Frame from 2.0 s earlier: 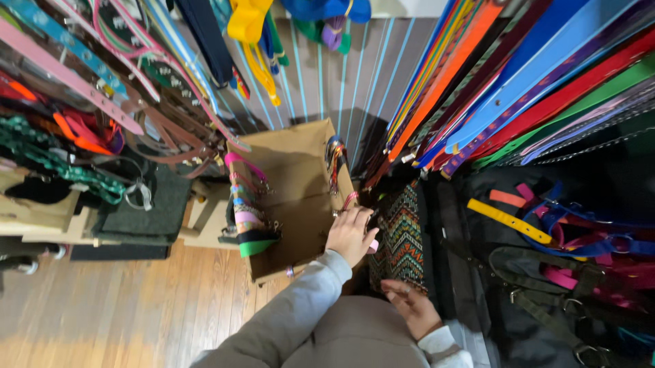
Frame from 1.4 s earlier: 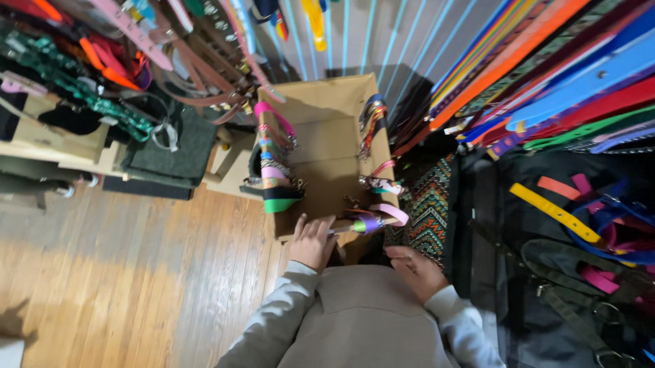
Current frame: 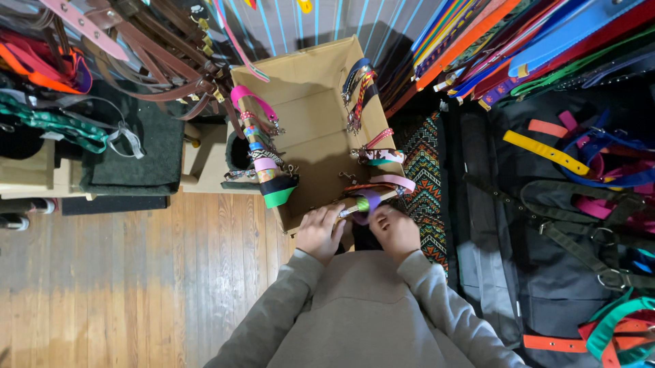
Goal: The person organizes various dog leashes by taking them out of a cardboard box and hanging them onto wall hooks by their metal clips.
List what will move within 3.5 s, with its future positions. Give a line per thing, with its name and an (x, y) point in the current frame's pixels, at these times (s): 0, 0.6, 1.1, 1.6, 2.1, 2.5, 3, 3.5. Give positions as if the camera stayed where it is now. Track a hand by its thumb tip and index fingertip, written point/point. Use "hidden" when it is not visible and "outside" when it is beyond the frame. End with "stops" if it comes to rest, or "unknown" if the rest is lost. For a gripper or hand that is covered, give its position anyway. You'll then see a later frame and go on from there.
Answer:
orange paw-print leash: (363, 189) (363, 189) (375, 200) (387, 213) (389, 198) (379, 191) (406, 207) (424, 209)
left hand: (344, 221)/(343, 205) (345, 219)/(341, 206) (374, 223)/(377, 216) (388, 209)/(386, 204) (389, 199)/(390, 198) (391, 195)/(392, 192) (392, 168)/(400, 150) (412, 98)/(437, 108)
right hand: (367, 221)/(374, 217) (390, 200)/(398, 199) (396, 209)/(387, 211) (400, 216)/(396, 216) (410, 204)/(405, 201) (406, 201)/(404, 190) (432, 251)/(421, 247) (452, 268)/(440, 264)

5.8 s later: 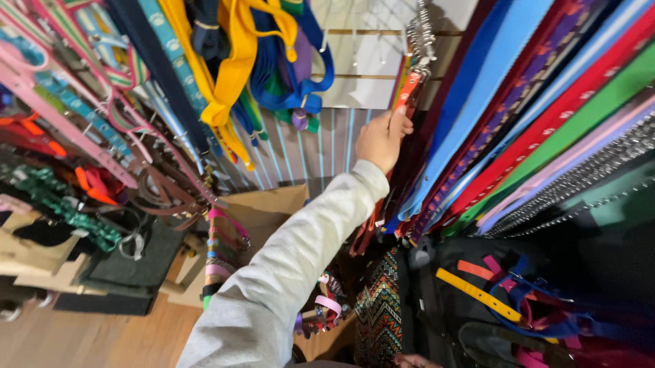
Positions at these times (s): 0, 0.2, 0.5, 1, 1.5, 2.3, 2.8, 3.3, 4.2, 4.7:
red and yellow patterned leash: (308, 230) (308, 230) (308, 230) (308, 230) (308, 230) (308, 230) (316, 218) (330, 230) (365, 315) (357, 320)
left hand: (403, 107)/(410, 127) (380, 129)/(382, 125) (362, 160)/(374, 156) (282, 227)/(298, 226) (259, 284)/(269, 283) (309, 249)/(312, 241) (325, 220)/(320, 220) (336, 219)/(341, 221) (348, 278)/(385, 303) (364, 252)/(383, 261)

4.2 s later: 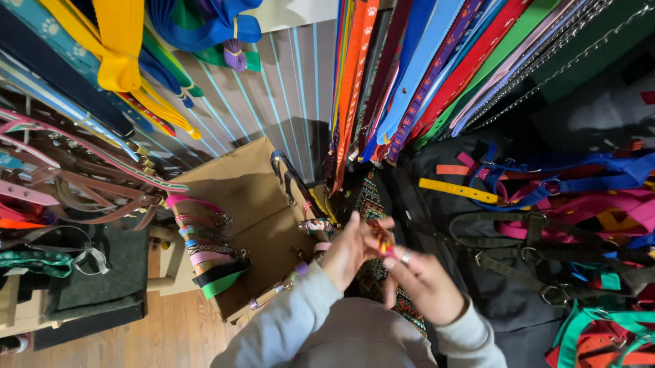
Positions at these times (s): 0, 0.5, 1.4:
red and yellow patterned leash: (383, 243) (376, 251) (357, 225)
left hand: (352, 214)/(392, 225) (364, 184)/(385, 187) (372, 129)/(396, 142)
right hand: (385, 265)/(366, 244) (384, 285)/(366, 291) (378, 278)/(366, 261)

